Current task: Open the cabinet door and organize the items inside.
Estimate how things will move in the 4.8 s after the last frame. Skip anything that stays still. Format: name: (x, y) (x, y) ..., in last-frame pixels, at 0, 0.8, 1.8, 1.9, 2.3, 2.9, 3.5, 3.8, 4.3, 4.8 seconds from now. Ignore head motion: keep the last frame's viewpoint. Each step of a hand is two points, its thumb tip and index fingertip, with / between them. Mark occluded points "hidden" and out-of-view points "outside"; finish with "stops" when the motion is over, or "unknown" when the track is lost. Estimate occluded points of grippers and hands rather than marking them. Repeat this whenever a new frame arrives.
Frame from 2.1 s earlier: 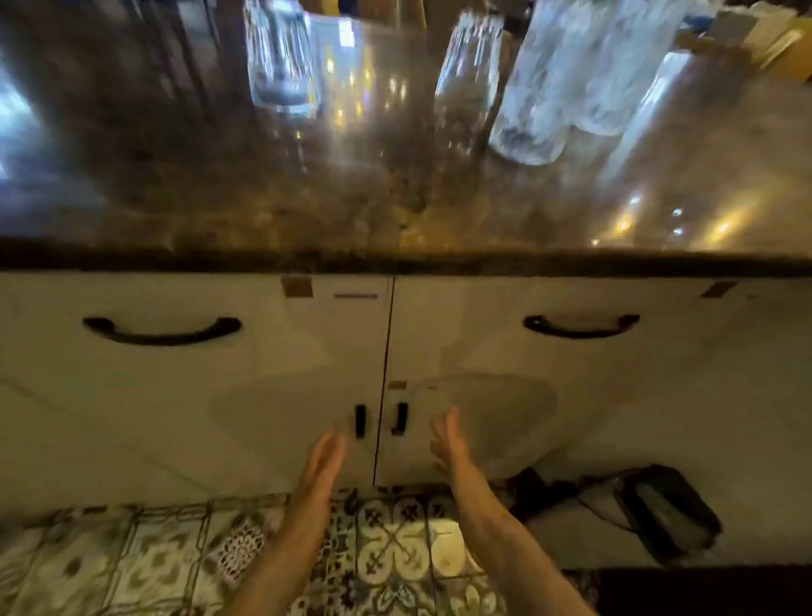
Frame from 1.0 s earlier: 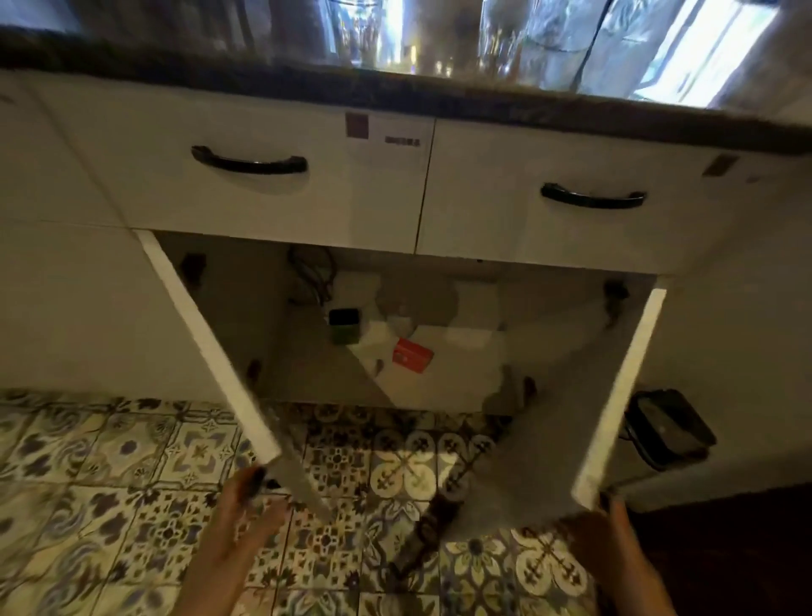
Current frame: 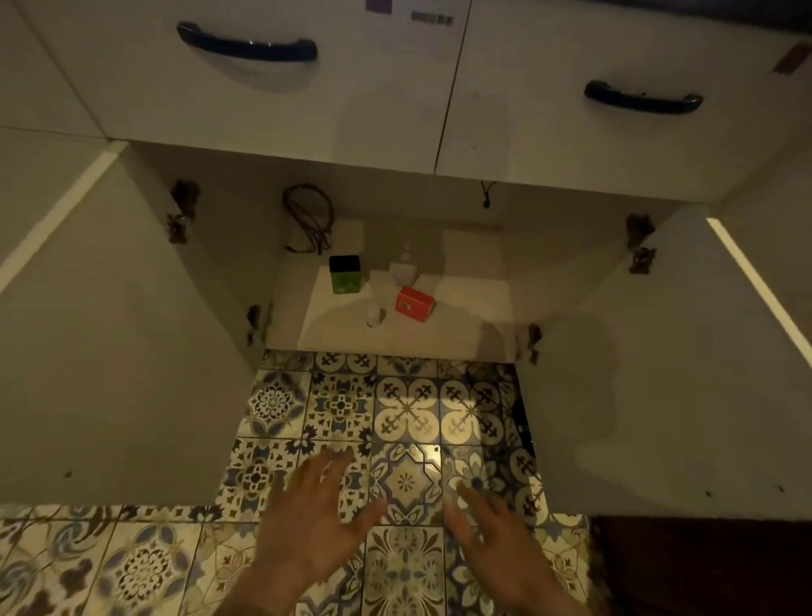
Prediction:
red cardboard box: (414, 304) (414, 304) (408, 300) (409, 301) (412, 297) (300, 292) (292, 286) stops
green tin with black top: (345, 274) (345, 274) (345, 274) (345, 274) (348, 273) (301, 260) (292, 256) stops
white pump bottle: (403, 269) (403, 269) (403, 269) (403, 269) (403, 269) (403, 269) (403, 269) (403, 269) (375, 283) (300, 301)
small white jar: (373, 315) (373, 315) (373, 315) (373, 315) (373, 315) (373, 315) (373, 315) (375, 316) (322, 313) (308, 315)
left hand: (387, 493)/(356, 437) (396, 376)/(366, 304) (376, 321)/(367, 291) (366, 303)/(361, 281) (350, 276)/(352, 253) (301, 263)/(301, 241) (330, 253)/(328, 243) (381, 329)/(384, 298) (324, 319)/(330, 303) (291, 323)/(290, 303)
right hand: (449, 489)/(448, 466) (418, 350)/(445, 313) (407, 308)/(417, 294) (411, 303)/(420, 284) (412, 305)/(416, 287) (307, 299)/(306, 275) (362, 265)/(362, 267) (412, 278)/(434, 253) (373, 292)/(377, 274) (298, 306)/(299, 283)

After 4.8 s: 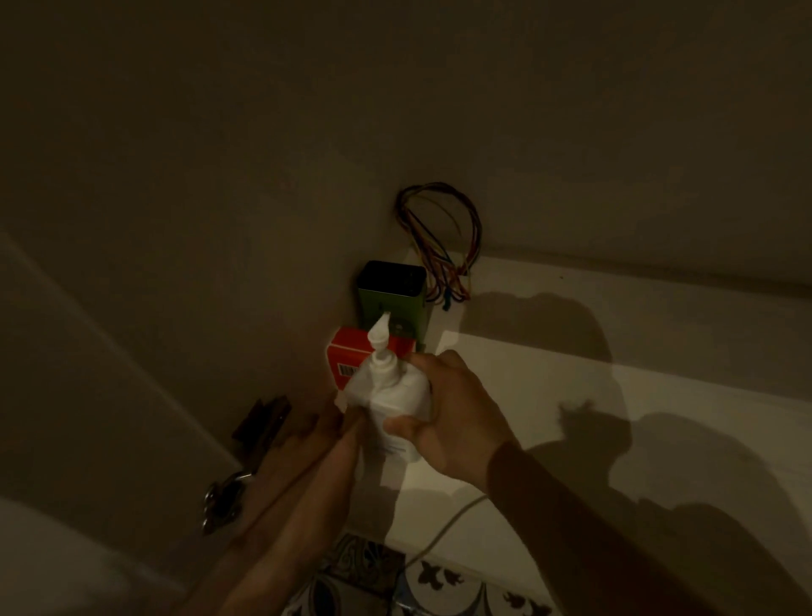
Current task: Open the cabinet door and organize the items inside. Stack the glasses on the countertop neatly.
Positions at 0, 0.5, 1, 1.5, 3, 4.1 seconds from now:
white pump bottle: (392, 400) (347, 378) (346, 383) (346, 383) (346, 383) hidden
small white jar: (405, 444) (368, 442) (333, 439) (333, 439) (333, 439) hidden
left hand: (358, 460)/(367, 402) (331, 453)/(349, 398) (554, 516)/(529, 447) (688, 489)/(629, 387) unknown
right hand: (384, 417)/(397, 355) (377, 401)/(362, 356) (546, 439)/(563, 400) (702, 473)/(719, 422) unknown

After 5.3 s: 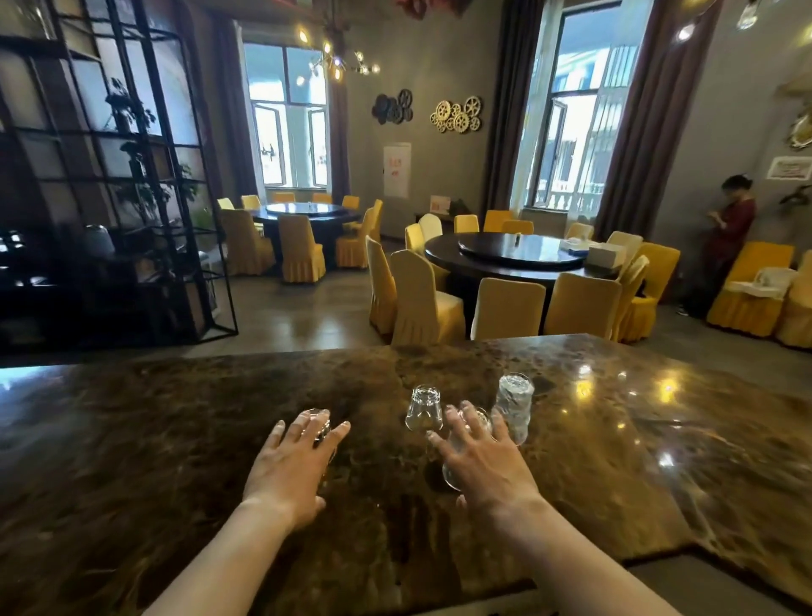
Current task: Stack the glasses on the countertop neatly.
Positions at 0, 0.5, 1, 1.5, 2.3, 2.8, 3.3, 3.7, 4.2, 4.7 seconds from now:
short clear glass: (315, 429) (330, 424) (346, 418) (366, 437) (370, 430) (372, 425) (372, 425) (372, 425) (381, 427) (388, 432)
short clear glass: (424, 409) (424, 409) (424, 409) (424, 409) (439, 383) (456, 378) (456, 382) (455, 379) (416, 379) (367, 394)
tall textured glass: (464, 447) (473, 440) (485, 426) (481, 438) (473, 440) stops
tall textured glass: (511, 408) (511, 408) (511, 408) (511, 408) (514, 380) (539, 404) (541, 396) (518, 375) stops
left hand: (328, 491)/(346, 412) (318, 439)/(345, 420) (361, 423)/(335, 388) (398, 462)/(359, 422) (449, 403)/(436, 373) (470, 394)/(451, 359) (474, 401)/(449, 360) (406, 418)/(397, 376) (389, 447)/(395, 404) (396, 450)/(401, 408)
right hand: (458, 477)/(431, 420) (468, 468)/(454, 447) (473, 450)/(481, 385) (461, 454)/(480, 395) (517, 392)/(514, 362) (523, 433)/(534, 392) (523, 411)/(541, 380) (453, 379)/(440, 340) (419, 396)/(402, 365) (373, 409)/(353, 380)

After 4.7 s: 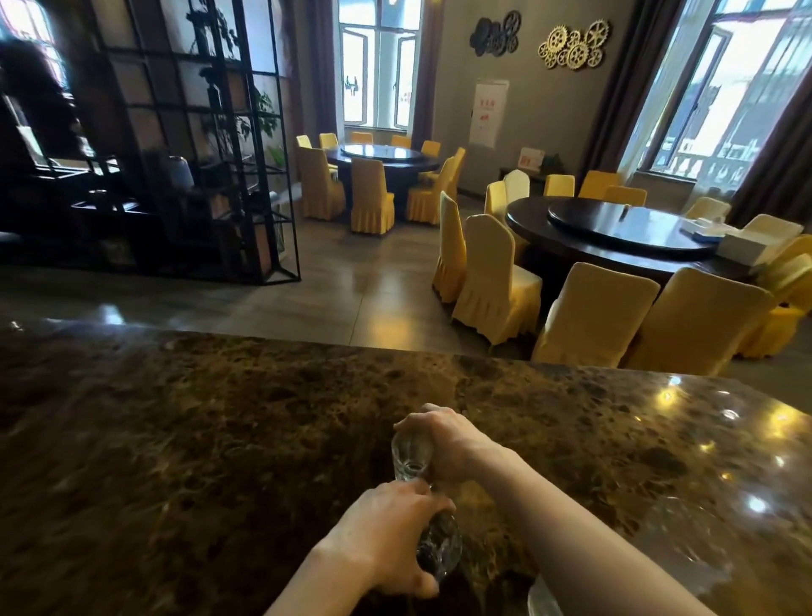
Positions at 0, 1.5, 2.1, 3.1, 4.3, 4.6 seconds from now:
short clear glass: (434, 544) (422, 542) (422, 542) (422, 542) (418, 576) outside
short clear glass: (412, 455) (426, 458) (426, 458) (426, 458) (404, 469) (351, 530)
tall textured glass: (546, 599) (529, 555) (531, 545) (525, 535) stops
tall textured glass: (679, 546) (524, 441) (505, 439) (502, 445) stops
left hand: (442, 578)/(458, 497) (572, 579)/(560, 483) (567, 566)/(561, 474) (439, 475)/(455, 405) (411, 488)/(445, 447) (364, 550)/(394, 483)
right hand: (418, 475)/(397, 423) (520, 453)/(499, 395) (502, 452)/(483, 395) (413, 572)/(392, 501) (414, 582)/(394, 522) outside/(392, 571)

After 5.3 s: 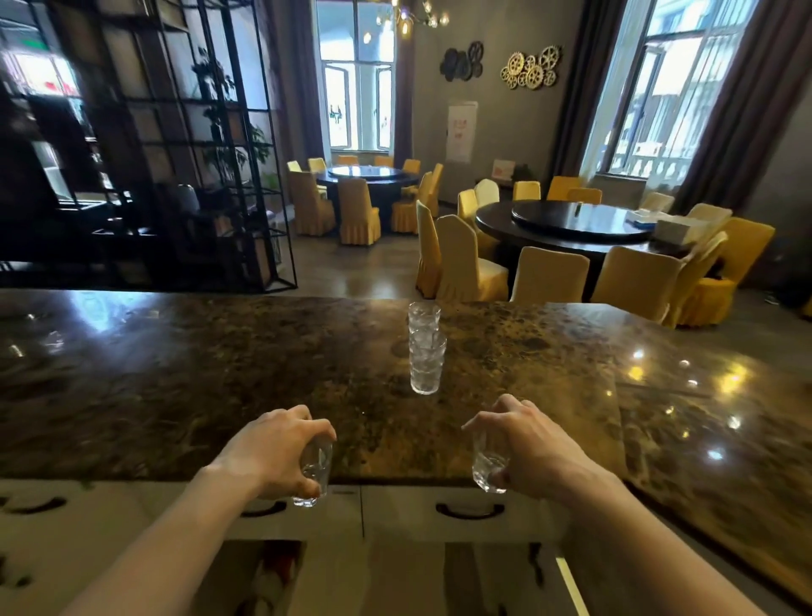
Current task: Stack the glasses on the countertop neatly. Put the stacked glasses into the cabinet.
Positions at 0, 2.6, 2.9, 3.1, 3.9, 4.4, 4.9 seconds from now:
short clear glass: (491, 462) hidden (354, 589) stops
short clear glass: (311, 471) (362, 550) stops
left hand: (327, 488)/(340, 434) (366, 565)/(365, 536) (363, 558)/(355, 529) (358, 584)/(350, 553) outside/(355, 564) (336, 440)/(312, 348) (327, 393)/(318, 328)

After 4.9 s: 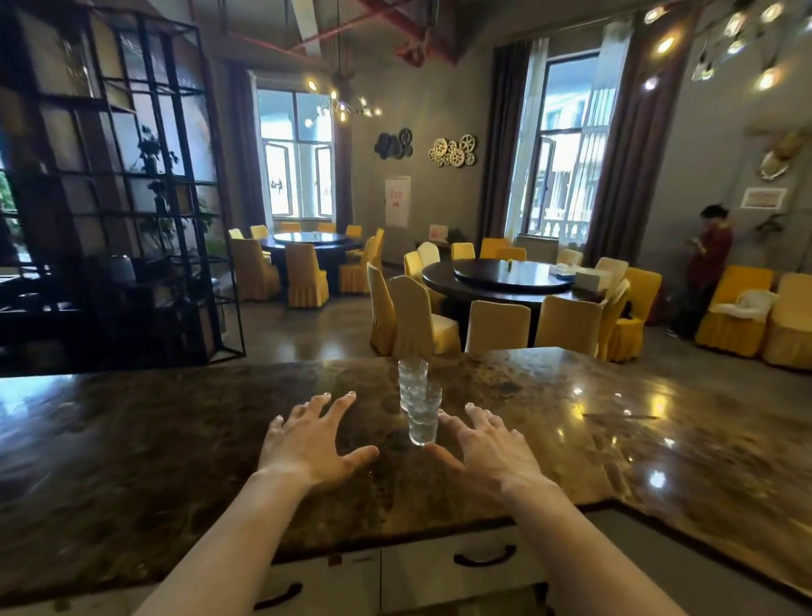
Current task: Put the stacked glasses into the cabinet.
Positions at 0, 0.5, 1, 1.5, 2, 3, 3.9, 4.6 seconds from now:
tall textured glass: (424, 414) (424, 414) (421, 410) (432, 413) (468, 423) outside outside outside
tall textured glass: (412, 380) (412, 380) (418, 379) (382, 383) (326, 443) outside outside outside
left hand: (376, 446)/(351, 387) (397, 388)/(395, 347) (409, 377)/(439, 358) (385, 388)/(390, 360) (334, 454)/(337, 410) outside outside outside
right hand: (426, 445)/(440, 408) (426, 401)/(429, 361) (424, 408)/(406, 374) (429, 409)/(415, 378) (462, 429)/(451, 385) outside/(475, 599) outside outside/(376, 604)

